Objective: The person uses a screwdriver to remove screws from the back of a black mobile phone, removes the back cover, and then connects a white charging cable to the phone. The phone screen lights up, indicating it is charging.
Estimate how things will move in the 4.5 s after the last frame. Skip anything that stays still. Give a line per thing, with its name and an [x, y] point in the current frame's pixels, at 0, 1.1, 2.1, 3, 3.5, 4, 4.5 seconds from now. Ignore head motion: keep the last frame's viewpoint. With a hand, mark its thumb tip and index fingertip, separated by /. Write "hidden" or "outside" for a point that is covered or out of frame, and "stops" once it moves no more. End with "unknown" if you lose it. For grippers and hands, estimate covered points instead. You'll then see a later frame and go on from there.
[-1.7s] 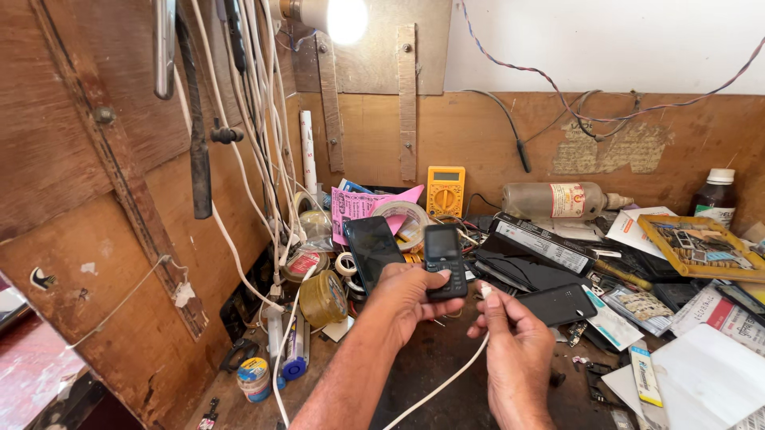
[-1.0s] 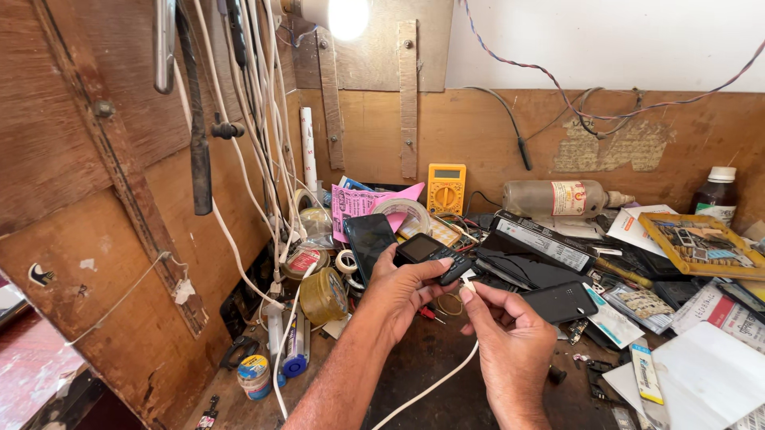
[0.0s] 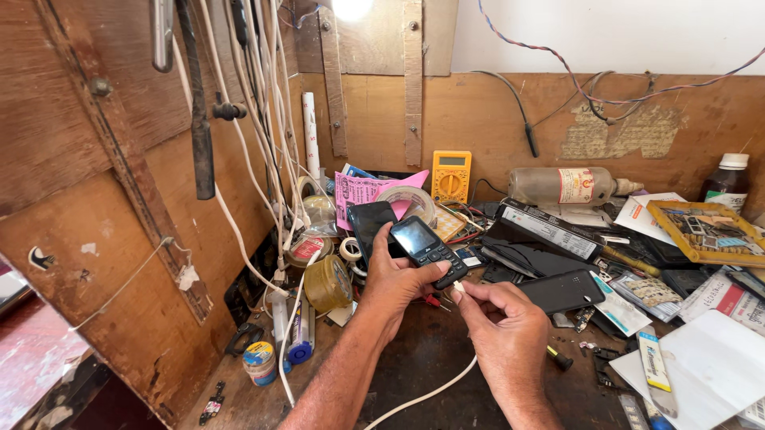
black keypad mobile phone: [429, 252] [421, 253] [425, 254] [422, 243] [412, 232] [417, 238] [413, 241]
white charging cable: [442, 387] [442, 374] [443, 376] [451, 367] [438, 333] [438, 347] [440, 364]
left hand: [446, 268]/[390, 226] [436, 265]/[382, 234] [440, 266]/[387, 235] [436, 255]/[385, 222] [421, 230]/[406, 218] [430, 235]/[410, 222] [429, 248]/[377, 222]
right hand: [459, 294]/[463, 284] [463, 287]/[464, 284] [462, 285]/[455, 293] [476, 284]/[459, 292] [460, 258]/[457, 251] [449, 262]/[451, 256] [444, 274]/[446, 269]

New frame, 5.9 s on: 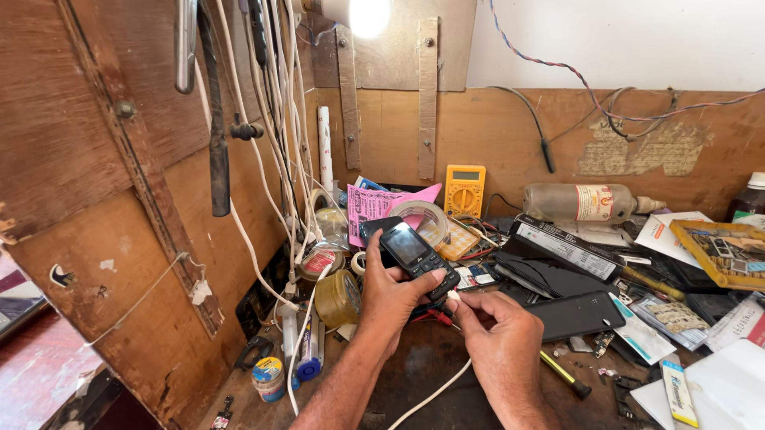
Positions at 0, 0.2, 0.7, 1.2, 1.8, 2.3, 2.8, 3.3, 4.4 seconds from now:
black keypad mobile phone: [420, 260] [420, 261] [415, 255] [435, 268] [438, 272] [448, 274] stops
white charging cable: [452, 379] [452, 382] [455, 367] [459, 375] [461, 379] [463, 382] [467, 384] stops
left hand: [439, 276]/[381, 232] [440, 277]/[386, 231] [432, 272]/[373, 229] [445, 293]/[395, 230] [449, 300]/[402, 234] [449, 300]/[433, 251] [449, 303]/[443, 264] [450, 303]/[442, 263] [450, 299]/[445, 269]
right hand: [453, 301]/[459, 292] [454, 303]/[460, 294] [464, 295]/[468, 290] [477, 288]/[475, 295] [469, 303]/[469, 295] stops

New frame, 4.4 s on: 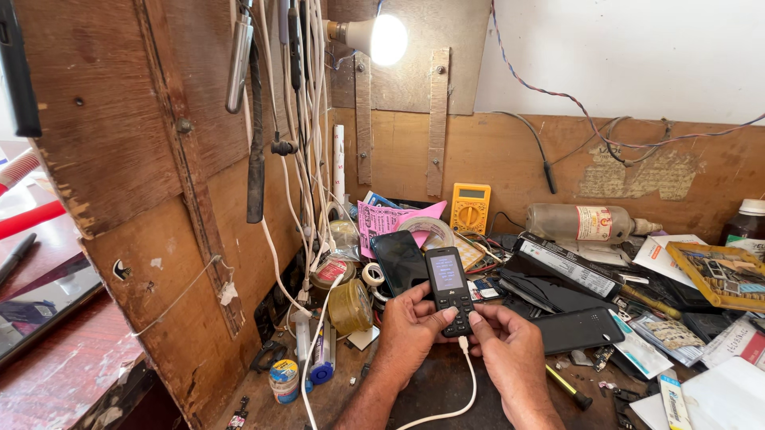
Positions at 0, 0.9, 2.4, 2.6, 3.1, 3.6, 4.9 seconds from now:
right hand: [472, 316]/[469, 310] [470, 318]/[468, 313] [470, 320]/[469, 311] [476, 304]/[470, 310] [489, 303]/[479, 299] [476, 298]/[481, 305] [487, 305]/[484, 315]

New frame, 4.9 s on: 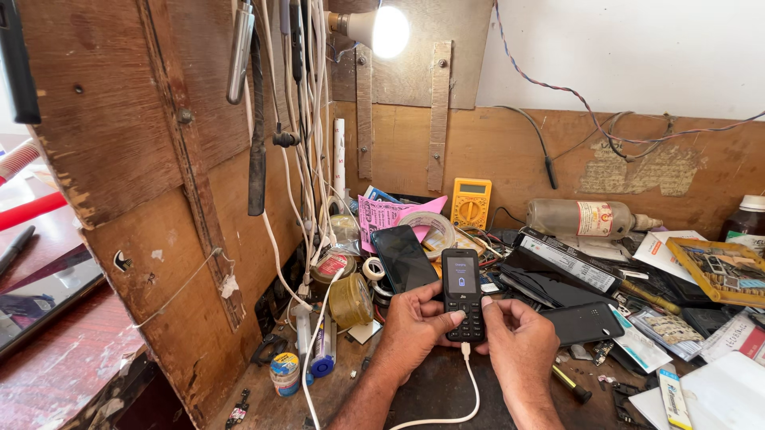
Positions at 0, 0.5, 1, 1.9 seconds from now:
black keypad mobile phone: [463, 295] [462, 295] [460, 292] [439, 250]
white charging cable: [477, 406] [477, 407] [477, 402] [453, 376]
right hand: [487, 299]/[484, 310] [487, 300]/[482, 312] [486, 300]/[481, 310] [461, 307]/[459, 324]

